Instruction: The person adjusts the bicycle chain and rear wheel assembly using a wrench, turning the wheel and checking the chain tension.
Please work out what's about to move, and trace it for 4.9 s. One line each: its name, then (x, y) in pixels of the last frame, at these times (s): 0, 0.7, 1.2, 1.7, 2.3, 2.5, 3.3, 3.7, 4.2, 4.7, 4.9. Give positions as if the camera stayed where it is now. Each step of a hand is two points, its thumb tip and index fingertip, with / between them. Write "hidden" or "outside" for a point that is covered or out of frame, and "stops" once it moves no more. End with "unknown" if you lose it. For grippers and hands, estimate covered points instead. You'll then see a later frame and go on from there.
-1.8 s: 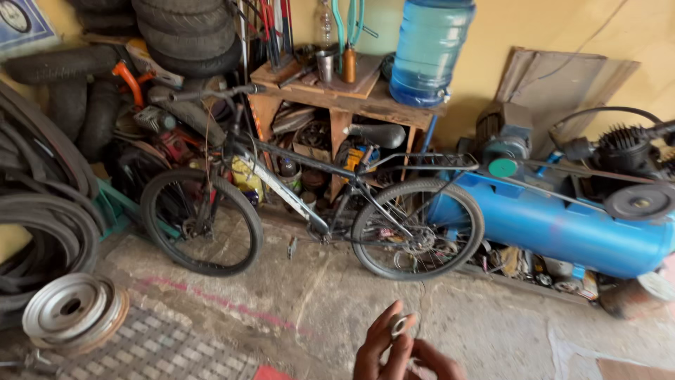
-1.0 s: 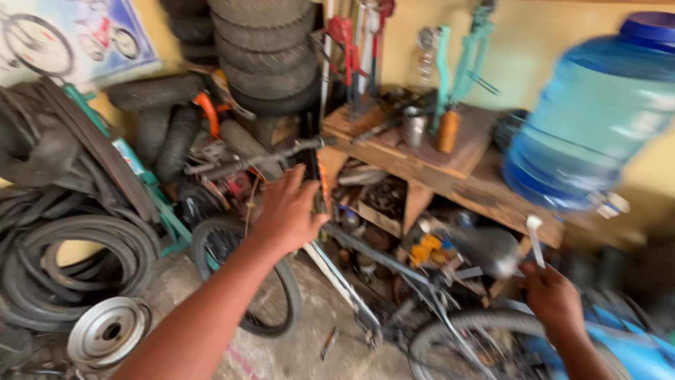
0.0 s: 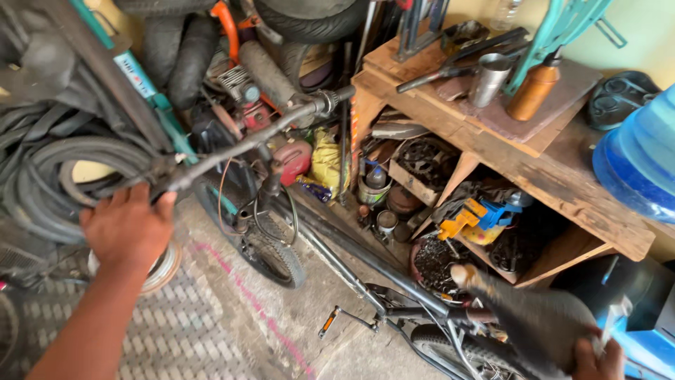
black mountain bicycle: (359, 269) (314, 364) outside outside outside outside outside outside outside outside outside
silver ring wrench: (605, 338) outside outside outside (353, 373) (326, 341) (186, 321) (181, 322) (181, 304) (192, 325) (194, 331)
left hand: (170, 195)/(143, 197) (84, 365)/(50, 375) outside/(139, 374) outside (318, 374)/outside (334, 338)/(335, 343) (195, 325)/(181, 329) (191, 320)/(172, 326) (204, 307)/(185, 310) (214, 309)/(207, 307) (208, 310)/(203, 306)
right hand: (582, 326)/(592, 326) outside outside outside outside/(347, 373) outside outside outside outside outside outside

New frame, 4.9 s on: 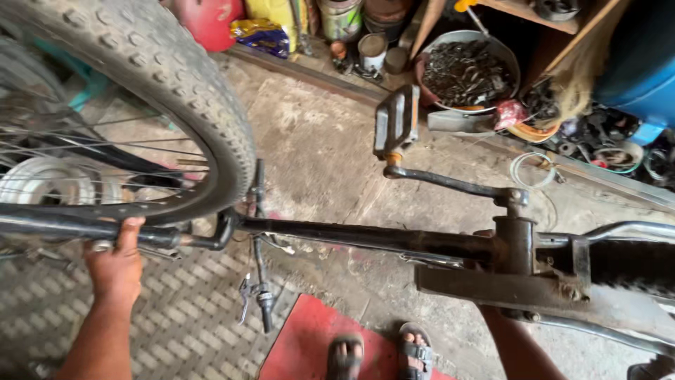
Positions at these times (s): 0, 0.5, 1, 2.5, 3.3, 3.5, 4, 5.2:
black mountain bicycle: (432, 243) (417, 219) (386, 186) (403, 177) outside outside (545, 365) outside
silver ring wrench: (127, 249) (148, 283) (284, 336) (305, 313) outside outside outside outside
left hand: (135, 218)/(129, 216) (140, 267)/(130, 254) (268, 308)/(273, 307) (313, 308)/(312, 303) outside/(602, 342) outside/(567, 351) outside/(544, 318) outside
right hand: (471, 240)/(474, 232) (447, 238)/(451, 231) (438, 224)/(447, 208) (453, 227)/(457, 224) outside outside outside outside

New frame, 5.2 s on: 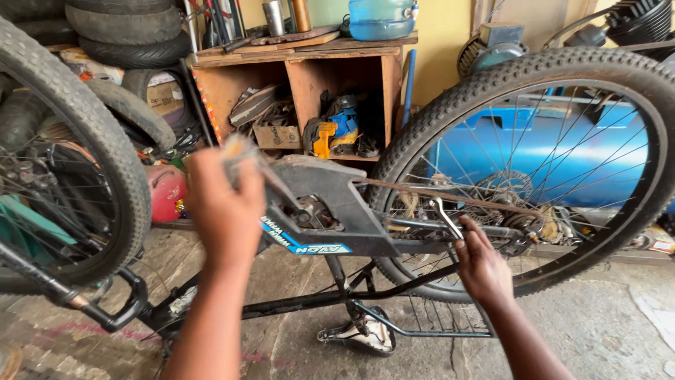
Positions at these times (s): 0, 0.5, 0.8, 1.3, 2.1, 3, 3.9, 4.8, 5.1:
black mountain bicycle: (316, 216) (314, 217) (318, 214) (319, 207) (323, 198) (361, 209) (369, 209) (359, 211) (360, 211)
silver ring wrench: (454, 227) (453, 223) (457, 226) (452, 224) (458, 210) (540, 253) (508, 250) (525, 280) (519, 276)
left hand: (247, 162)/(228, 159) (353, 293)/(338, 293) (411, 194)/(391, 190) (215, 205)/(203, 204) (390, 292)/(350, 268) (464, 227)/(434, 191) (474, 228)/(442, 191) (469, 229)/(435, 194) (471, 230)/(435, 197)
right hand: (459, 239)/(461, 234) (456, 236)/(462, 242) (462, 239)/(467, 240) (460, 239)/(466, 239) (460, 226)/(467, 205) (539, 252)/(524, 249) (520, 251)/(505, 252) (532, 282)/(521, 277) (526, 276)/(516, 272)

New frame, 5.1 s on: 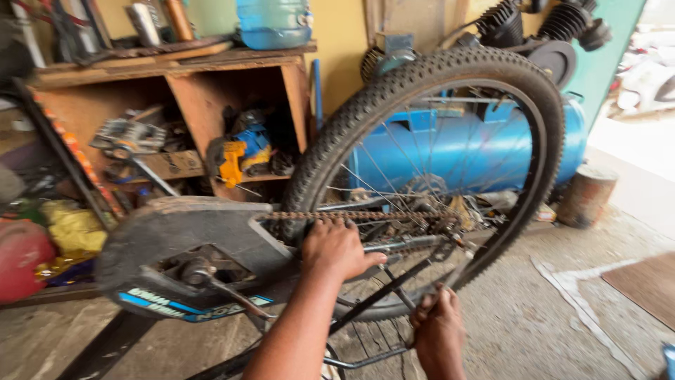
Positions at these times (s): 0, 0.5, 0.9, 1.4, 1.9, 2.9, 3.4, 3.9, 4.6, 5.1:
silver ring wrench: (441, 296) (426, 275) (433, 280) (432, 278) (432, 278) (432, 278) (437, 273) (439, 268) (485, 203) (444, 279)
left hand: (388, 259)/(346, 225) (389, 255)/(352, 223) (392, 254)/(354, 222) (392, 255)/(353, 231) (391, 257)/(356, 220) (386, 252)/(354, 214) (387, 254)/(341, 245) (386, 254)/(344, 242) (382, 257)/(343, 250) (390, 255)/(350, 242)
right hand: (446, 291)/(437, 288) (435, 276)/(423, 272) (440, 277)/(423, 282) (359, 341)/(350, 340) (353, 347)/(366, 347) (388, 366)/(399, 372) (403, 299)/(414, 304) (413, 297)/(422, 293) (510, 169)/(513, 153) (432, 309)/(426, 303)

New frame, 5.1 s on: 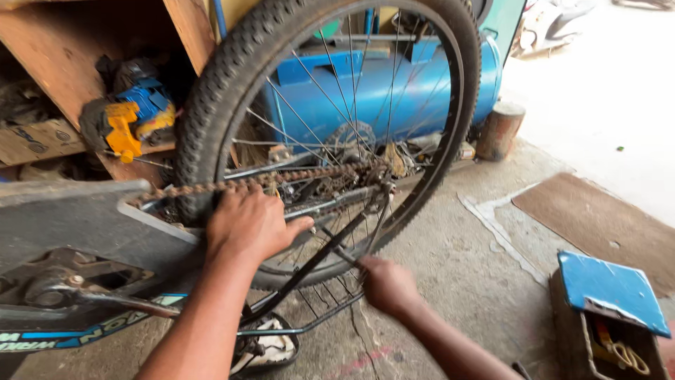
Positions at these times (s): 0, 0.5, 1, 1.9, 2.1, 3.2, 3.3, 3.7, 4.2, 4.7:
black mountain bicycle: (169, 253) (173, 252) (167, 247) (165, 248) (160, 246) (124, 254) (107, 253) (29, 263) (17, 221) (10, 241)
silver ring wrench: (374, 237) (433, 146) (440, 120) (404, 187) (396, 179) (296, 4) outside outside outside outside
left hand: (313, 223)/(265, 217) (312, 222)/(267, 213) (310, 222)/(262, 220) (312, 223)/(263, 219) (309, 221)/(260, 222) (290, 239)/(251, 226) (284, 240)/(250, 230) (273, 259)/(244, 247) (289, 98)/(234, 59) (300, 146)/(254, 139)
right hand: (367, 269)/(361, 265) (418, 151)/(423, 148) (423, 142)/(425, 142) (389, 186)/(397, 194) (391, 185)/(400, 188) (286, 8)/(303, 24) (276, 5)/(295, 21) (233, 30)/(248, 34) (254, 73)/(264, 104) (248, 103)/(277, 125)

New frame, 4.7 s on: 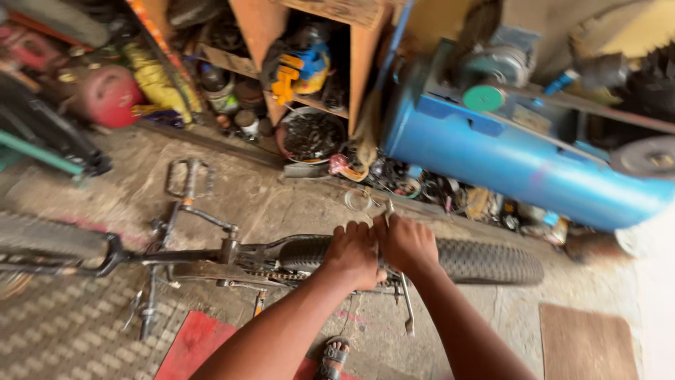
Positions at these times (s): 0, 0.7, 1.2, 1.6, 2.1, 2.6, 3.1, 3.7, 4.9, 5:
black mountain bicycle: (237, 264) (258, 307) (279, 316) (313, 315) (349, 321) (491, 317) (523, 318) (518, 327) (475, 305) (475, 305)
silver ring wrench: (402, 277) (402, 330) (438, 326) (484, 282) (456, 247) (421, 267) (420, 279) (426, 288) (398, 282) (404, 283)
left hand: (383, 272)/(367, 234) (375, 303)/(351, 265) (399, 316)/(380, 274) (421, 327)/(406, 289) (438, 365)/(418, 305) (500, 307)/(491, 308) (512, 307)/(512, 311) (535, 335)/(495, 349) (469, 284)/(455, 297) (473, 282)/(451, 283)
right hand: (375, 218)/(389, 228) (366, 284)/(377, 281) (423, 291)/(412, 302) (471, 255)/(469, 273) (465, 261)/(466, 264) (437, 276)/(414, 272) (436, 285)/(414, 287) (435, 290)/(417, 273) (414, 286)/(407, 288) (417, 286)/(409, 287)

